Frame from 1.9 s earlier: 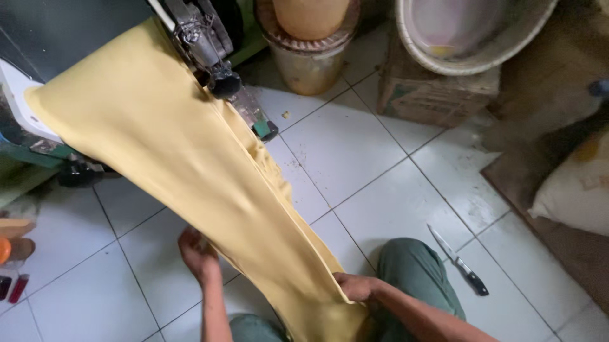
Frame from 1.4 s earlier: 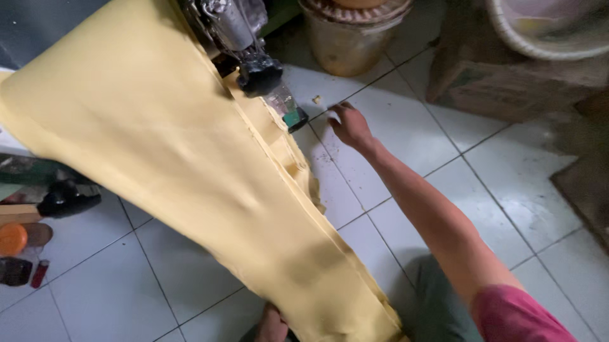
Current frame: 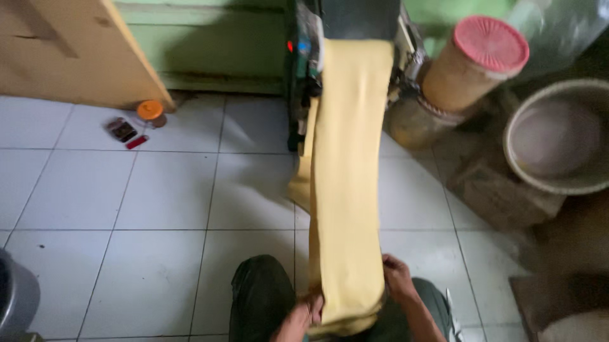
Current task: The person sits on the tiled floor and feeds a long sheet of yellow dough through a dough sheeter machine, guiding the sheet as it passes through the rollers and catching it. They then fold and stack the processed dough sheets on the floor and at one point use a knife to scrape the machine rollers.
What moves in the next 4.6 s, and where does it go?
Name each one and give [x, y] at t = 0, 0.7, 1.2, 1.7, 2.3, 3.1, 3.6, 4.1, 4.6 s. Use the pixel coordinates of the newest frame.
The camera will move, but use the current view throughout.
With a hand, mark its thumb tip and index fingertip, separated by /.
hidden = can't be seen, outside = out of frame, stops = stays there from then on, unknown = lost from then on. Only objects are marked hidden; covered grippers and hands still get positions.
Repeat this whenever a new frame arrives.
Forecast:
long yellow dough sheet: [348, 181] [357, 153] [385, 163] [381, 177] [367, 178] [357, 188] [351, 187] [355, 191] [355, 194]
left hand: [315, 283]/[328, 284] [345, 222]/[358, 227] [373, 260]/[386, 268] [337, 210]/[345, 212] [349, 277]/[361, 286] [338, 301]/[350, 309] [363, 290]/[373, 300] [338, 316]/[349, 326] [352, 296]/[362, 304]
right hand: [374, 256]/[369, 251] [376, 219]/[366, 218] unknown

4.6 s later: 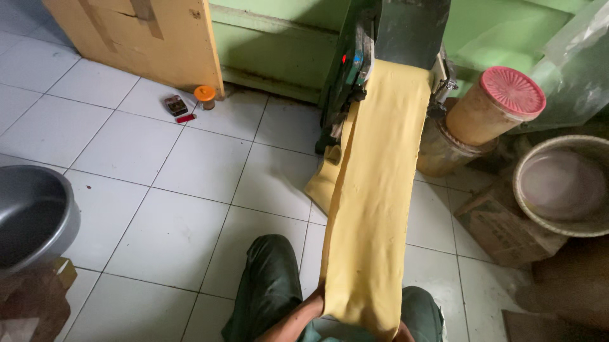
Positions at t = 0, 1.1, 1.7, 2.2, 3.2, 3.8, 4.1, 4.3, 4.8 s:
long yellow dough sheet: [376, 195] [373, 182] [376, 163] [374, 161] [377, 142] [377, 134] [379, 129] stops
left hand: [359, 287]/[367, 297] [335, 252]/[342, 257] [346, 234]/[350, 226] [343, 234]/[342, 220] [348, 209]/[348, 200] [355, 189]/[354, 182] [358, 180]/[356, 172] [358, 174]/[355, 169] [363, 157]/[360, 152]

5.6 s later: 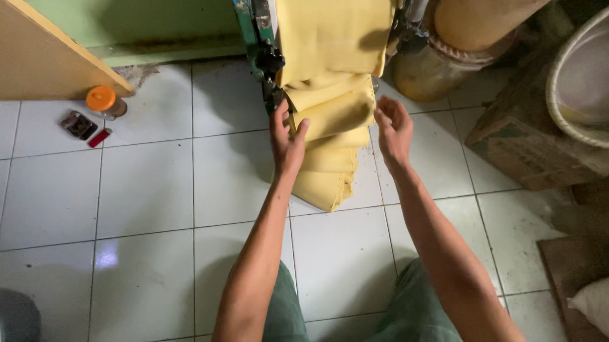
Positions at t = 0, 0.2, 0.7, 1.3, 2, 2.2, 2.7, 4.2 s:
long yellow dough sheet: [329, 95] [331, 87] [331, 101] [331, 159] [331, 159] [331, 159] [331, 159] [321, 153]
left hand: [306, 121]/[284, 101] [310, 98]/[285, 84] [303, 101]/[283, 87] [306, 261]/[296, 244] [240, 269]/[209, 256] [243, 270]/[206, 257] [215, 268]/[199, 254] [345, 220]/[351, 192]
right hand: [376, 106]/[380, 93] [357, 84]/[362, 70] [352, 97]/[367, 92] [385, 229]/[410, 223] outside outside [295, 241]/[282, 226] [344, 153]/[361, 140]

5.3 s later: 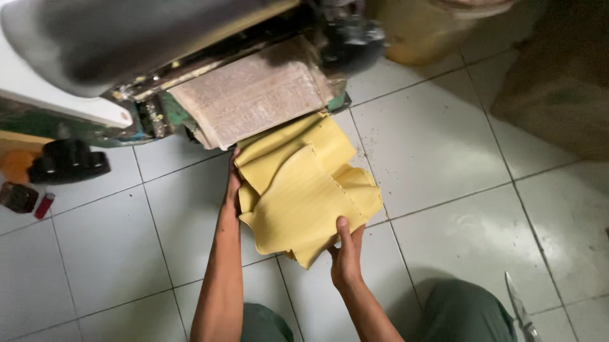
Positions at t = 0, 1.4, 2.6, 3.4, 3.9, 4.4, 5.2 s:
long yellow dough sheet: [304, 190] [314, 290] [319, 282] stops
left hand: [237, 150]/[253, 145] [386, 321]/[379, 332] [261, 138]/[239, 124] [283, 151]/[261, 132] [266, 200]/[255, 179] [229, 107]/[199, 91] [329, 308]/[306, 272]
right hand: [341, 219]/[358, 208] [275, 242]/[275, 218] [372, 219]/[378, 193] [373, 220]/[379, 194] [373, 219]/[382, 192] [372, 216]/[381, 191] [318, 76]/[321, 35]

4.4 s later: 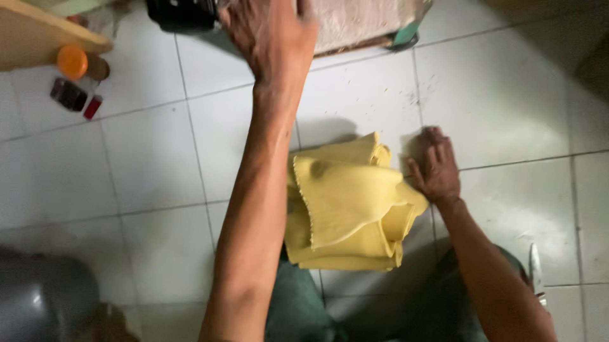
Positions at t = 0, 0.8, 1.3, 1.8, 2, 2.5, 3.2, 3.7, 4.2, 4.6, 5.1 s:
black-handled kitchen knife: [537, 276] hidden hidden [536, 290] [579, 286] [463, 47] outside outside outside outside outside
left hand: [302, 3]/outside [356, 226]/[343, 189] [323, 231]/[309, 206] [315, 246]/[302, 225] [319, 246]/[302, 225] [318, 245]/[305, 222] [321, 240]/[307, 219] stops
right hand: [409, 158]/[424, 134] outside [436, 142]/[447, 110] [521, 316]/[537, 307] [550, 290]/[559, 282] [450, 65]/[484, 69] outside outside outside outside outside

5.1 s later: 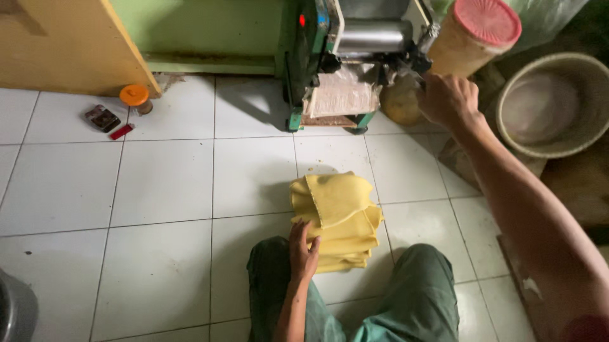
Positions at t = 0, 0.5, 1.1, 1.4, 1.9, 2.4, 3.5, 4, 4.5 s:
black-handled kitchen knife: [415, 78] [384, 89] [378, 93] [348, 83] [373, 90] [331, 100] [380, 94] [380, 91] [329, 94]
right hand: [417, 87]/[424, 85] [390, 100]/[405, 100] [378, 105]/[366, 114] [353, 91]/[346, 109] [357, 99]/[349, 117] [344, 97]/[336, 114] [374, 107]/[362, 115] [366, 100]/[357, 114] [342, 112]/[337, 126]

